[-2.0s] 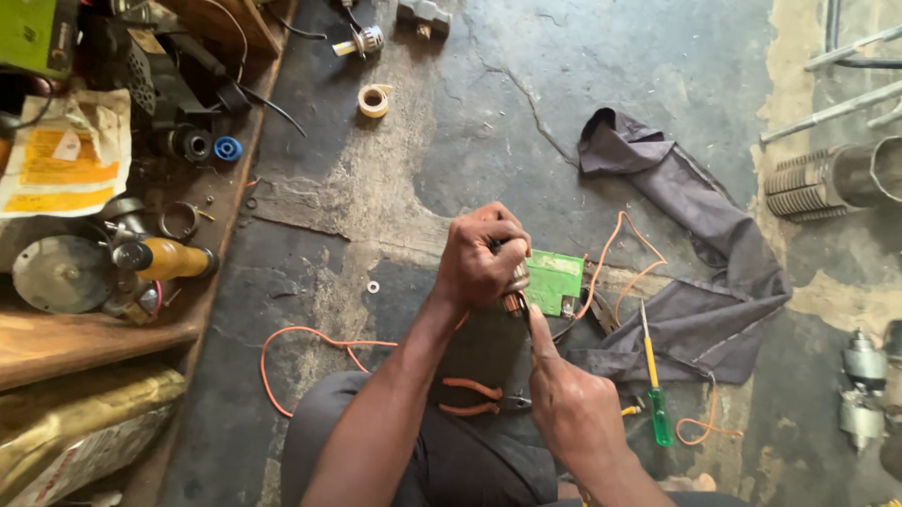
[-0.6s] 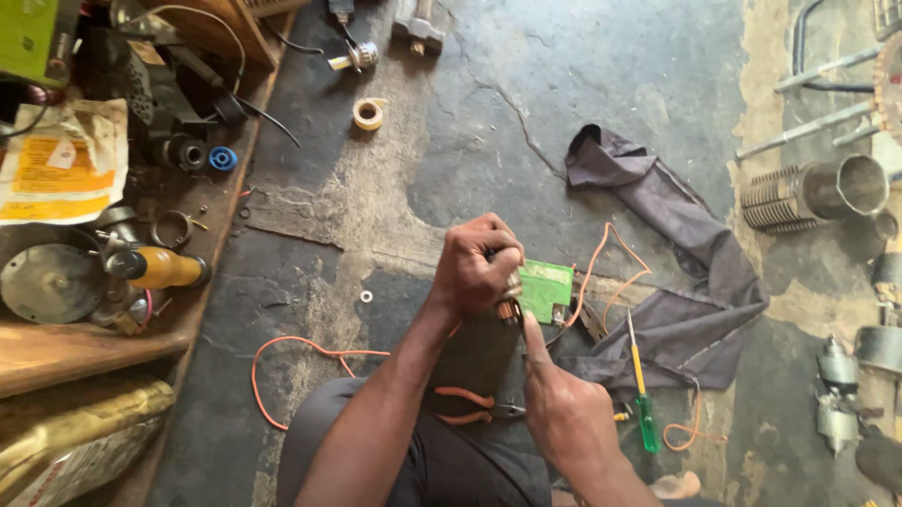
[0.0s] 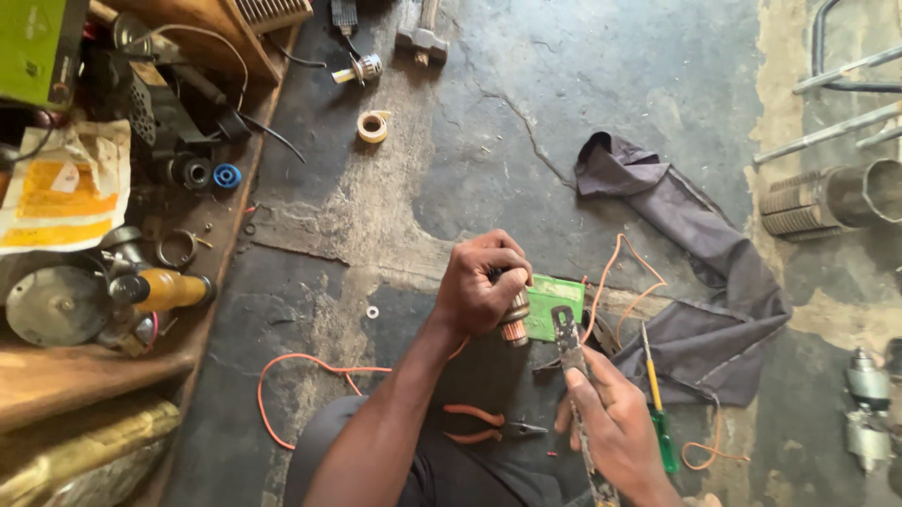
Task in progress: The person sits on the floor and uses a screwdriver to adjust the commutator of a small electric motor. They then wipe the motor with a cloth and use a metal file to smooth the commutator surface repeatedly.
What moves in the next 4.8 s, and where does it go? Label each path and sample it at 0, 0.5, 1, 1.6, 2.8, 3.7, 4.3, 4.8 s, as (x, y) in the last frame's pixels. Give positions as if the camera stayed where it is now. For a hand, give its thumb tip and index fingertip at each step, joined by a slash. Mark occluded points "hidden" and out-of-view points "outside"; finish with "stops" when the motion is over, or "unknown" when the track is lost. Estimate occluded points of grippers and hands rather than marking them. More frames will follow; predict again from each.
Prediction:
flat dark metal file: (584, 400) (573, 399) (556, 380) (541, 377) (550, 385) (542, 381) stops
right hand: (571, 376)/(563, 345) (575, 374)/(538, 372) (548, 388)/(551, 364) (538, 395)/(541, 360) (543, 382)/(550, 361) (537, 392)/(541, 336) (532, 398)/(535, 332) (530, 393)/(534, 332)

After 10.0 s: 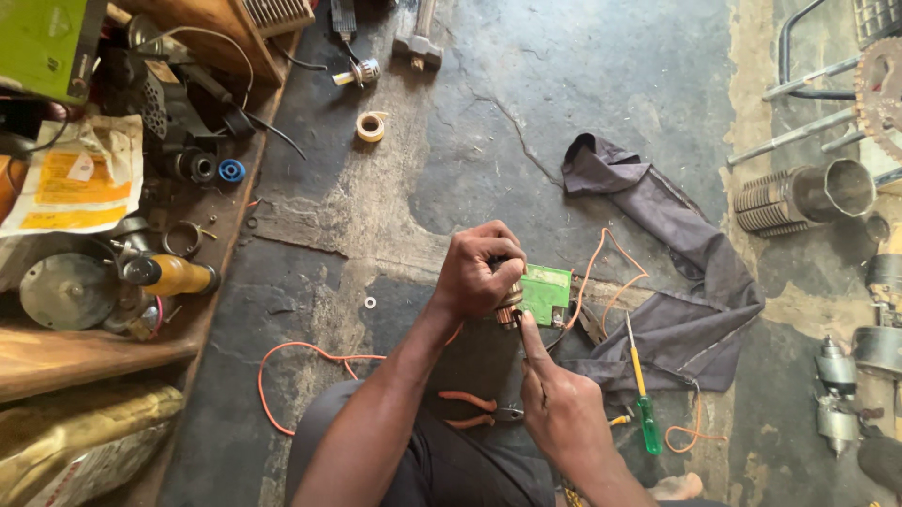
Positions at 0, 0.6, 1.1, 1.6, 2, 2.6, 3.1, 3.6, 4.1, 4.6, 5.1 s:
flat dark metal file: (536, 369) (531, 366) (534, 371) (529, 369) (546, 377) (573, 368) (552, 369) (534, 365) (520, 359) (522, 364) (523, 368)
right hand: (526, 371)/(529, 314) (519, 367)/(528, 312) (523, 367)/(529, 311) (519, 367)/(526, 314) (531, 379)/(545, 323) (559, 373)/(572, 306) (538, 379)/(547, 318) (526, 378)/(532, 319) (513, 376)/(518, 312) (518, 378)/(523, 315) (516, 382)/(524, 320)

